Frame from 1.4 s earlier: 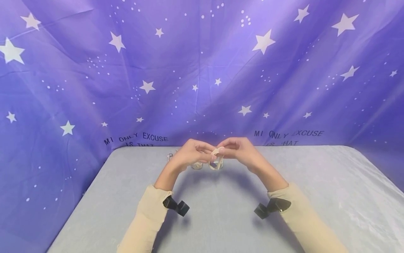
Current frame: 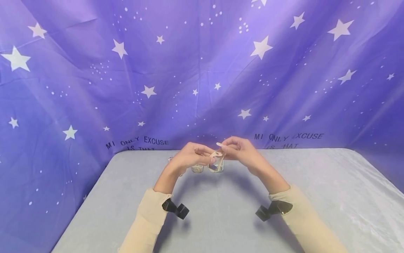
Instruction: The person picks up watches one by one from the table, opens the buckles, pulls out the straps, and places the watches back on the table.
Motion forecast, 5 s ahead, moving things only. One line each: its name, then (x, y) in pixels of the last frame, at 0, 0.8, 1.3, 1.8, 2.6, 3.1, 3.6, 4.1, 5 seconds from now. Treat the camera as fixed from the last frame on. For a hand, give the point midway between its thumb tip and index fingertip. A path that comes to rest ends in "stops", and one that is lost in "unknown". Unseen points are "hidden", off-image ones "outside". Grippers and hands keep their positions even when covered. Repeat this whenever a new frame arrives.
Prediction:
cream wristwatch: (217, 163) (215, 161) (212, 161) (211, 160) (215, 154) stops
left hand: (219, 159) (220, 156) (220, 156) (220, 154) (221, 149) (224, 145) (226, 145) (225, 146) (221, 147)
right hand: (225, 149) (225, 145) (222, 147) (223, 145) (227, 141) (230, 137) stops

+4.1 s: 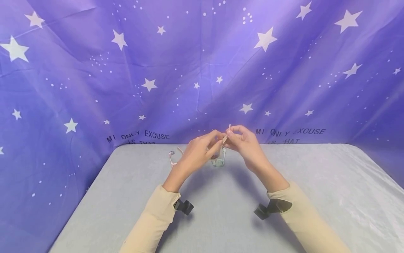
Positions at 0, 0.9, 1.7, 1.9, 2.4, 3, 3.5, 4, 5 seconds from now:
left hand: (227, 141) (223, 142) (221, 142) (221, 142) (221, 141) (220, 140) (221, 142) (220, 143) (216, 139)
right hand: (230, 134) (230, 131) (229, 131) (229, 131) (226, 139) stops

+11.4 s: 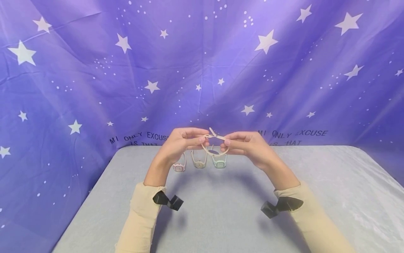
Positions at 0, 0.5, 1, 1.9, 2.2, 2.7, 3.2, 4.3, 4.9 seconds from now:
cream wristwatch: (215, 149) (215, 148) (215, 147) (215, 146) (214, 145) (214, 145) (215, 145) (233, 138) (241, 143)
left hand: (209, 137) (208, 136) (207, 136) (206, 135) (204, 134) (204, 133) (206, 132) (226, 122) (233, 131)

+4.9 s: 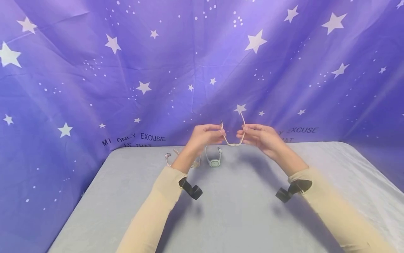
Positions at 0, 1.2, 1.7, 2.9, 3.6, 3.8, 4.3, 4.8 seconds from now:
cream wristwatch: (234, 142) (234, 157) (235, 159) stops
left hand: (226, 130) (231, 148) (231, 151) (229, 152) stops
right hand: (246, 129) (243, 147) (245, 149) stops

